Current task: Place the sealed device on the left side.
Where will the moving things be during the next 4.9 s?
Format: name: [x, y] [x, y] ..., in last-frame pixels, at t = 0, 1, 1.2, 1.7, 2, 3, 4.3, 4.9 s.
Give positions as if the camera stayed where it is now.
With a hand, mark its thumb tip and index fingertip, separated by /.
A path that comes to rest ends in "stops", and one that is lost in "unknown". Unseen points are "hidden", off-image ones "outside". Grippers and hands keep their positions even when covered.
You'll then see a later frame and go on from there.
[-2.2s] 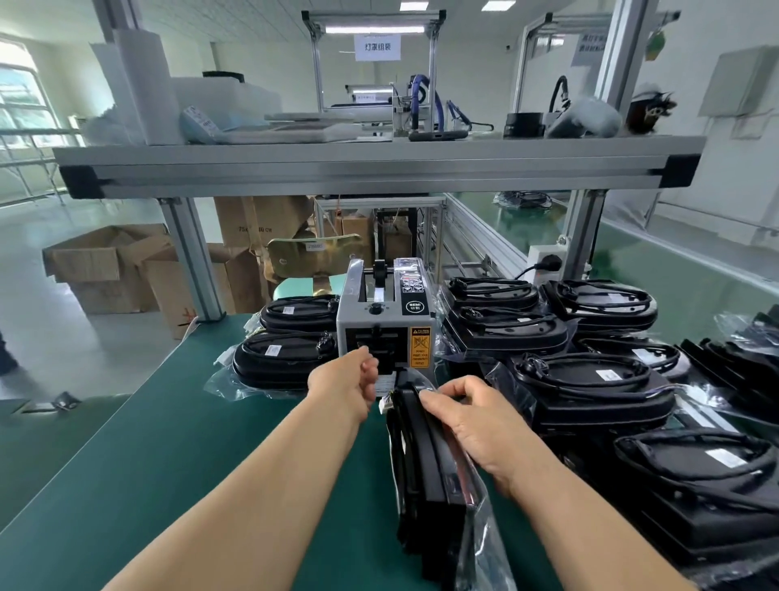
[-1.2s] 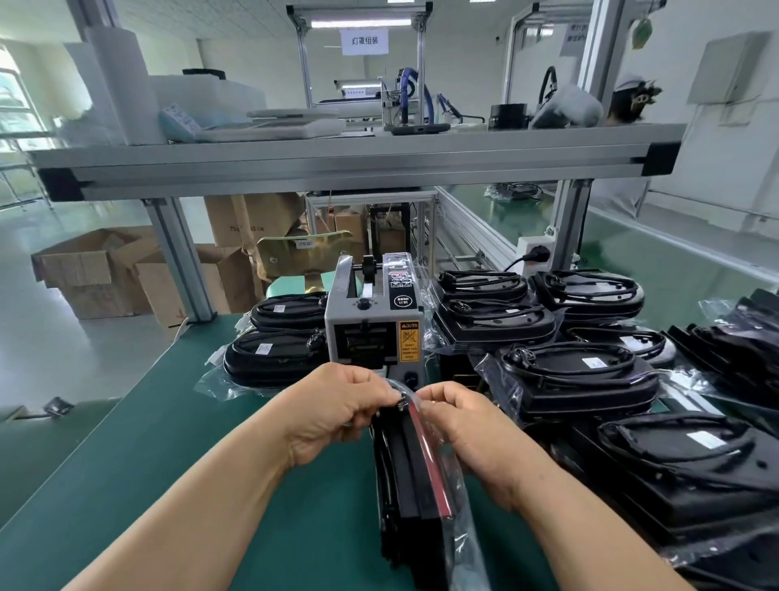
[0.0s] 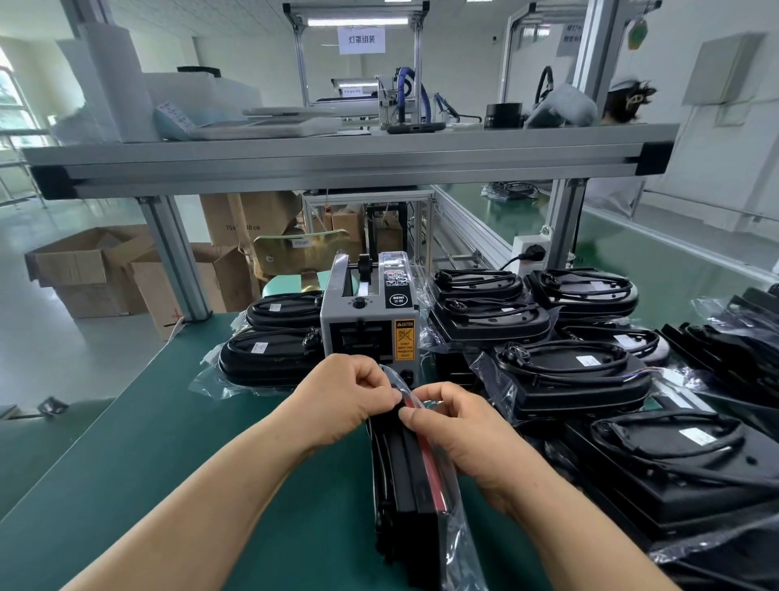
black oval device in clear plastic bag: [411, 487] [414, 484] [419, 483] [438, 474] [402, 532] [182, 321] [189, 323] [196, 327]
left hand: [399, 393]/[386, 399] [394, 402]/[391, 396] [396, 397]/[392, 396] [392, 417]/[371, 407] [323, 540]/[322, 419] [117, 325]/[126, 325] [168, 315]/[140, 302] [539, 433]/[554, 416]
right hand: [396, 411]/[402, 396] [393, 413]/[400, 398] [441, 405]/[411, 420] [428, 556]/[445, 477] [456, 564]/[437, 468] [179, 313]/[213, 285] [178, 342]/[200, 311] [639, 506]/[625, 450]

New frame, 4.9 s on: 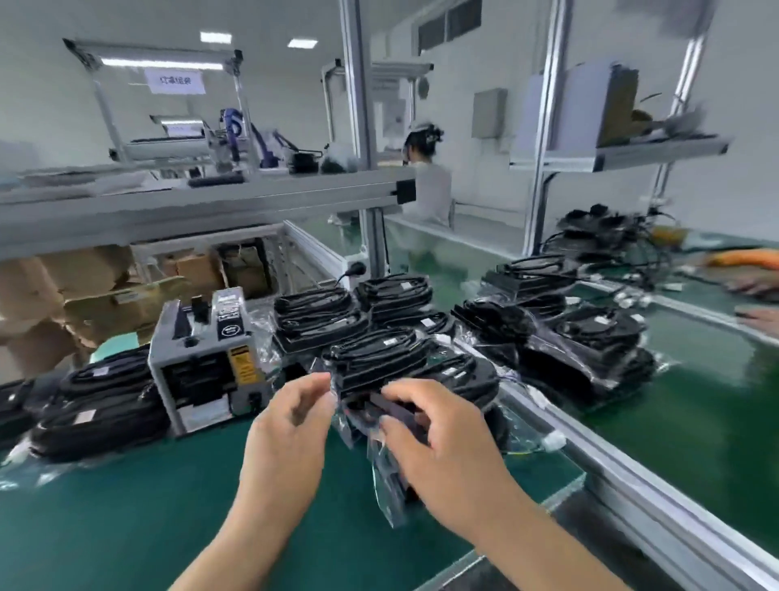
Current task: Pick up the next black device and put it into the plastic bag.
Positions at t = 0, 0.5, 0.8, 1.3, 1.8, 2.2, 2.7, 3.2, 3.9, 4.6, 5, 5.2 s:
black oval device in clear plastic bag: [460, 388] [440, 389] [438, 390] [383, 386] [262, 488] [274, 483] [314, 458] [303, 457] [302, 462] [299, 471] stops
left hand: [331, 395]/[336, 380] [438, 370]/[406, 346] [474, 414]/[422, 358] [416, 462]/[346, 369] [317, 551]/[210, 472] [284, 492]/[231, 444] [230, 442]/[238, 432] [200, 375]/[203, 378] [231, 378]/[218, 400] [264, 385]/[250, 408] [268, 390]/[250, 407] [269, 392]/[250, 410]
right hand: [381, 416]/[375, 386] [490, 345]/[533, 349] [488, 345]/[495, 378] [372, 379]/[404, 343] [218, 498]/[248, 400] [215, 588]/[222, 457] [269, 459]/[284, 394] [284, 429]/[285, 393] [268, 467]/[280, 402] [258, 472]/[271, 407] stops

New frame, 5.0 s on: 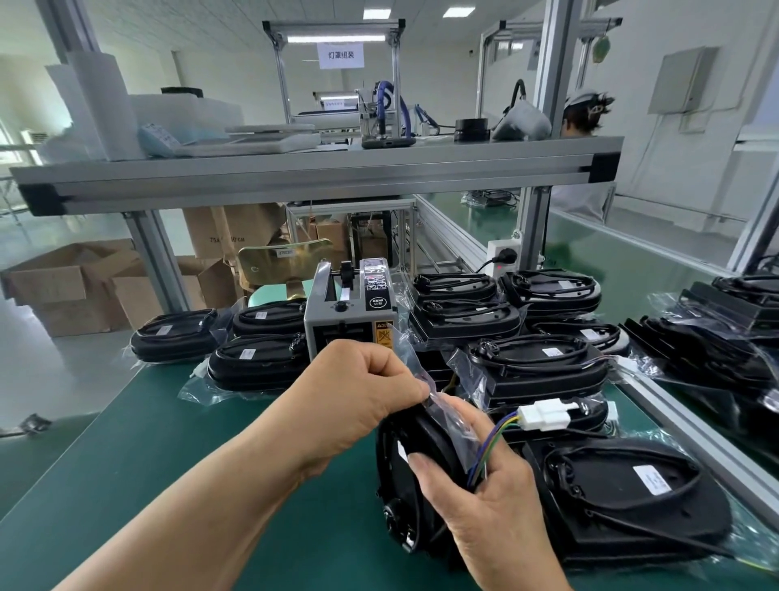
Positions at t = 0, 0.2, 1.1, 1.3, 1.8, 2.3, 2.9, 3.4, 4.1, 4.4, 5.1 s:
black oval device in clear plastic bag: [428, 475] [429, 475] [421, 479] [419, 479] [387, 431] [376, 455] [407, 448] [409, 439] [416, 457] stops
left hand: [431, 388]/[412, 404] [432, 390]/[409, 405] [419, 401]/[398, 404] [408, 394]/[387, 406] [405, 406]/[393, 375] [414, 544]/[383, 498] [342, 345]/[345, 352] [342, 342]/[340, 344] [423, 432]/[410, 439] stops
right hand: [408, 479]/[424, 406] [407, 480]/[424, 407] [399, 489]/[419, 408] [395, 496]/[415, 409] [380, 507]/[414, 385] [424, 452]/[417, 410] [414, 454]/[414, 422] [410, 454]/[430, 409] [414, 466]/[403, 424] [413, 468]/[406, 418] [409, 473]/[402, 425]

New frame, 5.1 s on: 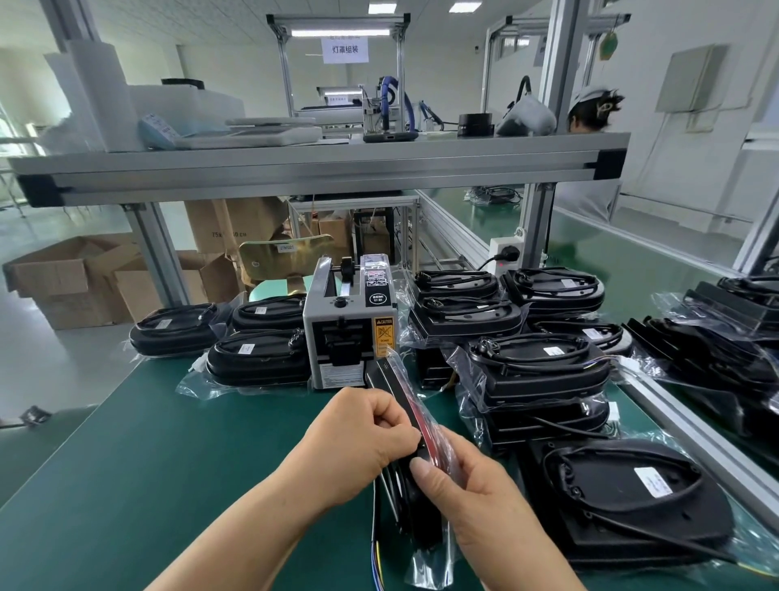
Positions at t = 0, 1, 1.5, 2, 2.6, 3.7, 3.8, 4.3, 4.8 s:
left hand: [418, 431]/[411, 439] [415, 438]/[402, 424] [409, 424]/[411, 423] [334, 344]/[339, 350] [348, 334]/[343, 336] [395, 361]/[383, 367] [393, 359]/[384, 360] [391, 368]/[389, 363] [376, 379]/[381, 370]
right hand: [406, 471]/[400, 423] [409, 468]/[402, 420] [402, 399]/[414, 380] [391, 372]/[391, 369] [384, 371]/[391, 367] [375, 391]/[384, 396] [375, 391]/[384, 396] [375, 388]/[384, 391] [367, 395]/[377, 397]

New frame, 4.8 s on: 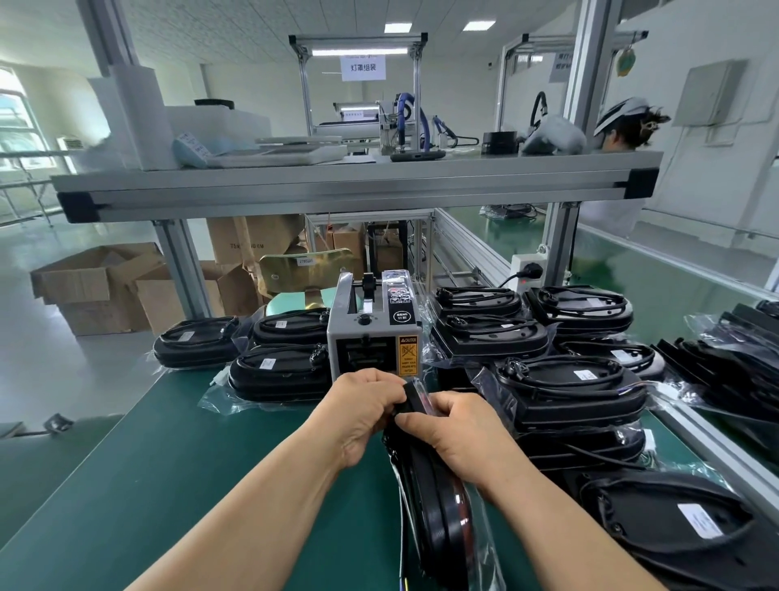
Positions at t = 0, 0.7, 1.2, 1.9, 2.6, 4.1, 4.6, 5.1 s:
black oval device in clear plastic bag: [436, 485] [449, 450] [486, 456] [500, 446] [475, 450] [464, 466] stops
left hand: [401, 400]/[407, 391] [446, 446]/[469, 424] [476, 460]/[539, 444] [485, 472]/[548, 463] [363, 356]/[365, 366] [464, 429]/[447, 437] [461, 424]/[441, 432] [460, 426]/[444, 439]
right hand: [395, 418]/[404, 419] [472, 382]/[444, 385] [461, 402]/[465, 369] [475, 405]/[468, 379] [479, 440]/[466, 366] [449, 467]/[444, 406] [444, 462]/[440, 406] [445, 465]/[434, 402]

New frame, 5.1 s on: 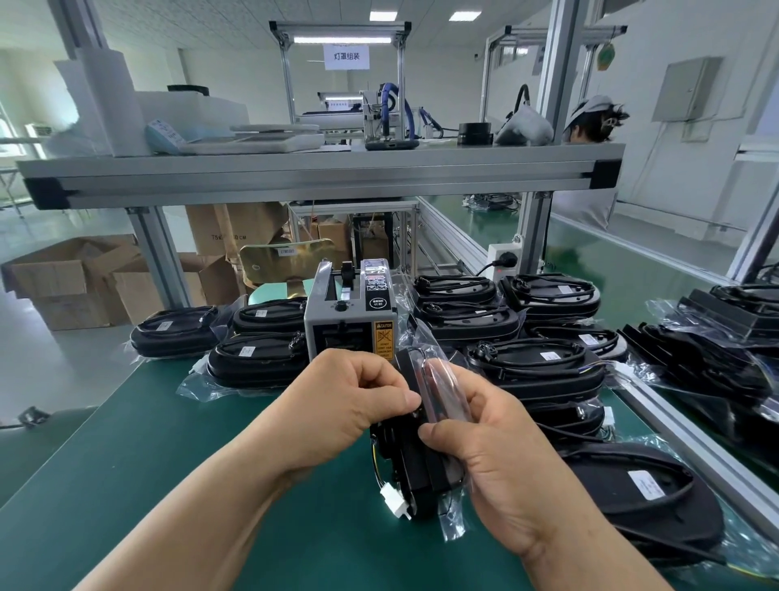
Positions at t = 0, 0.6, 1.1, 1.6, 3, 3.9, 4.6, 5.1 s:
black oval device in clear plastic bag: [421, 436] [422, 437] [420, 437] [426, 436] [431, 427] [404, 471] [399, 456] [402, 460]
left hand: [423, 400]/[408, 412] [425, 404]/[407, 406] [420, 404]/[408, 416] [428, 404]/[405, 400] [421, 424]/[401, 402] [400, 537]/[393, 469] [339, 342]/[339, 348] [350, 339]/[343, 344]
right hand: [409, 437]/[396, 377] [410, 439]/[393, 379] [407, 440]/[391, 381] [412, 436]/[396, 380] [423, 408]/[438, 428] [427, 452]/[420, 434] [398, 495]/[410, 437] [402, 490]/[418, 431]

